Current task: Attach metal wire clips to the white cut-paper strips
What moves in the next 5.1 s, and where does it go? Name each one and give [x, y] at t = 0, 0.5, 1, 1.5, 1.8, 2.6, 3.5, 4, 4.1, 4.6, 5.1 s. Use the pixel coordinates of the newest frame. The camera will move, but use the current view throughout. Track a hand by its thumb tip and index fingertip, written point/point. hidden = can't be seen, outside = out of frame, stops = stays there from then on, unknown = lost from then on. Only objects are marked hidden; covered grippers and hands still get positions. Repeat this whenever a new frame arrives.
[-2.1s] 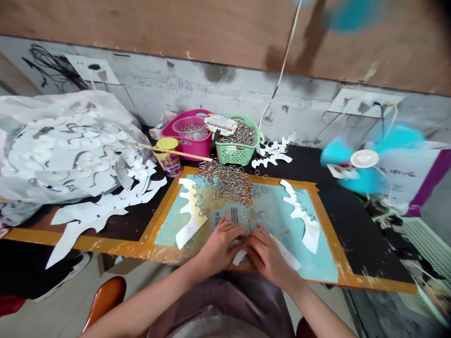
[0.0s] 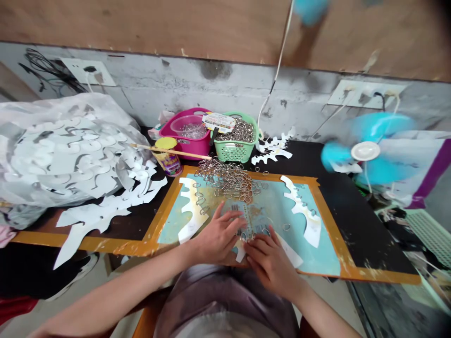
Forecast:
white cut-paper strip: [258, 246] [258, 247] [257, 246] [256, 246] [257, 246] [256, 247] [256, 249] [252, 249] [254, 249] [248, 238] [247, 231]
left hand: [237, 239]/[249, 229] [247, 251]/[255, 242] [239, 240]/[251, 234] [238, 252]/[242, 253] [237, 251]/[242, 250] [239, 256]/[239, 251] [236, 264]/[242, 254] [237, 257]/[242, 252] [237, 249]/[241, 247] [245, 235]/[245, 235] [242, 213]/[238, 219]
right hand: [251, 259]/[238, 245] [254, 255]/[245, 246] [252, 260]/[240, 246] [252, 255]/[237, 239] [249, 254]/[236, 240] [250, 252]/[237, 239] [252, 263]/[243, 258] [254, 247]/[246, 240] [254, 247]/[247, 240] [254, 237]/[251, 235] [255, 215]/[261, 223]

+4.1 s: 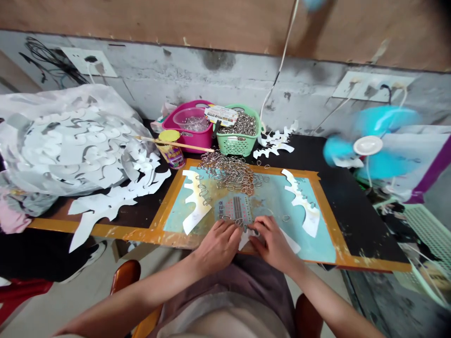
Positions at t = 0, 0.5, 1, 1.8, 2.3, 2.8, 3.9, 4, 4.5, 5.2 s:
white cut-paper strip: [254, 236] [249, 226] [248, 218] [229, 213] [226, 219] [224, 225] [228, 214] [228, 214] [233, 213] [219, 201]
left hand: [238, 236]/[242, 234] [246, 223]/[246, 223] [244, 201]/[240, 207] [231, 215]/[235, 224] unknown
right hand: [254, 235]/[247, 228] [255, 225]/[252, 223] [256, 203]/[261, 212] [245, 209]/[242, 206] unknown

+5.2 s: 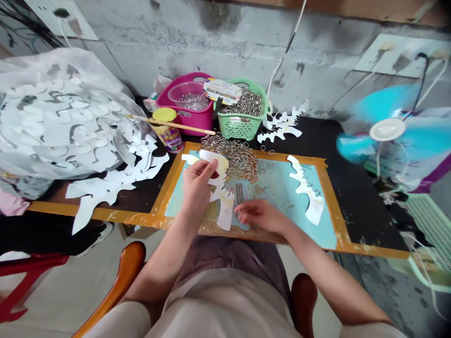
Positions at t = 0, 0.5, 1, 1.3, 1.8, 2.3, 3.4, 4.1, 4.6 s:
white cut-paper strip: [221, 190] [200, 186] [201, 189] [209, 190] [212, 188] [215, 192] [237, 191] [247, 212] [252, 210]
metal wire ring clip: hidden [254, 225] [254, 225] [252, 231] [251, 173] [228, 173] [249, 171] [235, 203] [235, 207]
left hand: [216, 161]/[213, 172] [192, 161]/[193, 167] [193, 165]/[192, 175] [201, 167]/[201, 177] [212, 168]/[212, 174] [218, 167]/[216, 175] [239, 169]/[235, 173] [229, 208]/[226, 196] [237, 218]/[236, 196]
right hand: [244, 210]/[241, 207] [245, 198]/[244, 200] [257, 192]/[254, 196] [258, 232]/[251, 239] [254, 176]/[248, 178] [233, 173]/[236, 176] [250, 176]/[247, 173] [239, 206]/[235, 207] [240, 206]/[238, 209]

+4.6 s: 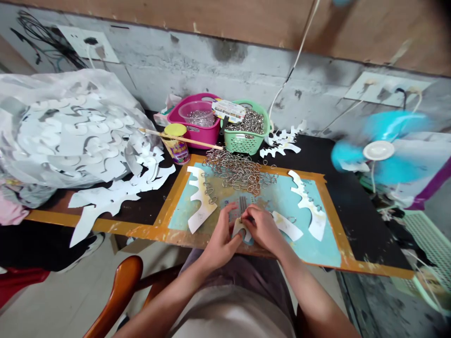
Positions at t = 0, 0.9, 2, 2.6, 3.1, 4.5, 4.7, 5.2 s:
left hand: [242, 232]/[242, 209] [238, 225]/[239, 228] [235, 233]/[244, 229] [230, 229]/[233, 234] [239, 222]/[238, 225] [230, 227]/[236, 228] [230, 227]/[235, 228] [227, 239]/[239, 231]
right hand: [245, 219]/[243, 222] [249, 227]/[240, 225] [249, 237]/[241, 221] [246, 239]/[237, 226] [248, 241]/[238, 227] [242, 232]/[233, 220] [242, 231]/[236, 223] [247, 242]/[236, 235]

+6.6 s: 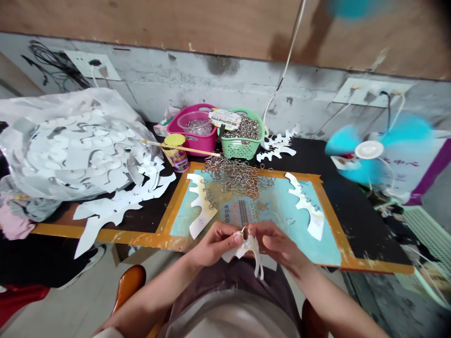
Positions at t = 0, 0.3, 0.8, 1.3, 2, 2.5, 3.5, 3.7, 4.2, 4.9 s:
white cut-paper strip: [248, 247] [241, 255] [244, 241] [245, 236] [246, 223] [246, 228] [248, 234] [249, 239] [247, 251] [247, 241]
left hand: [243, 240]/[236, 256] [237, 236]/[234, 259] [248, 240]/[244, 254] [253, 241]/[242, 254] [229, 219]/[236, 220] [247, 225]/[240, 235] [253, 226]/[239, 234] [252, 228]/[240, 237] [255, 240]/[235, 247] [251, 232]/[245, 239]
right hand: [259, 243]/[252, 249] [251, 246]/[254, 256] [251, 238]/[252, 250] [244, 228]/[248, 235] [249, 219]/[248, 221] [255, 220]/[252, 224] [256, 224]/[252, 202] [251, 229]/[252, 227] [251, 224]/[254, 233] [253, 223]/[250, 228]

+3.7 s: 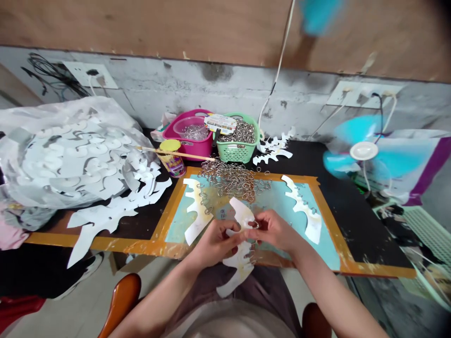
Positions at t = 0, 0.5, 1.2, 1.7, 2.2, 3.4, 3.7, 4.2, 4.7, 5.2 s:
white cut-paper strip: [243, 244] [241, 257] [240, 246] [231, 224] [227, 220] [238, 226] [238, 229] [244, 239] [251, 219] [248, 222]
left hand: [246, 233]/[234, 242] [248, 244]/[228, 253] [244, 236]/[240, 244] [233, 222]/[226, 227] [238, 220]/[240, 228] [240, 218]/[229, 236] [237, 220]/[226, 234] unknown
right hand: [245, 234]/[246, 231] [244, 229]/[249, 237] [246, 228]/[244, 232] [244, 226]/[243, 224] [246, 221]/[243, 218] [248, 233]/[249, 243] [247, 235]/[248, 248] [254, 244]/[250, 257] [267, 216]/[262, 228] [270, 209]/[268, 229]

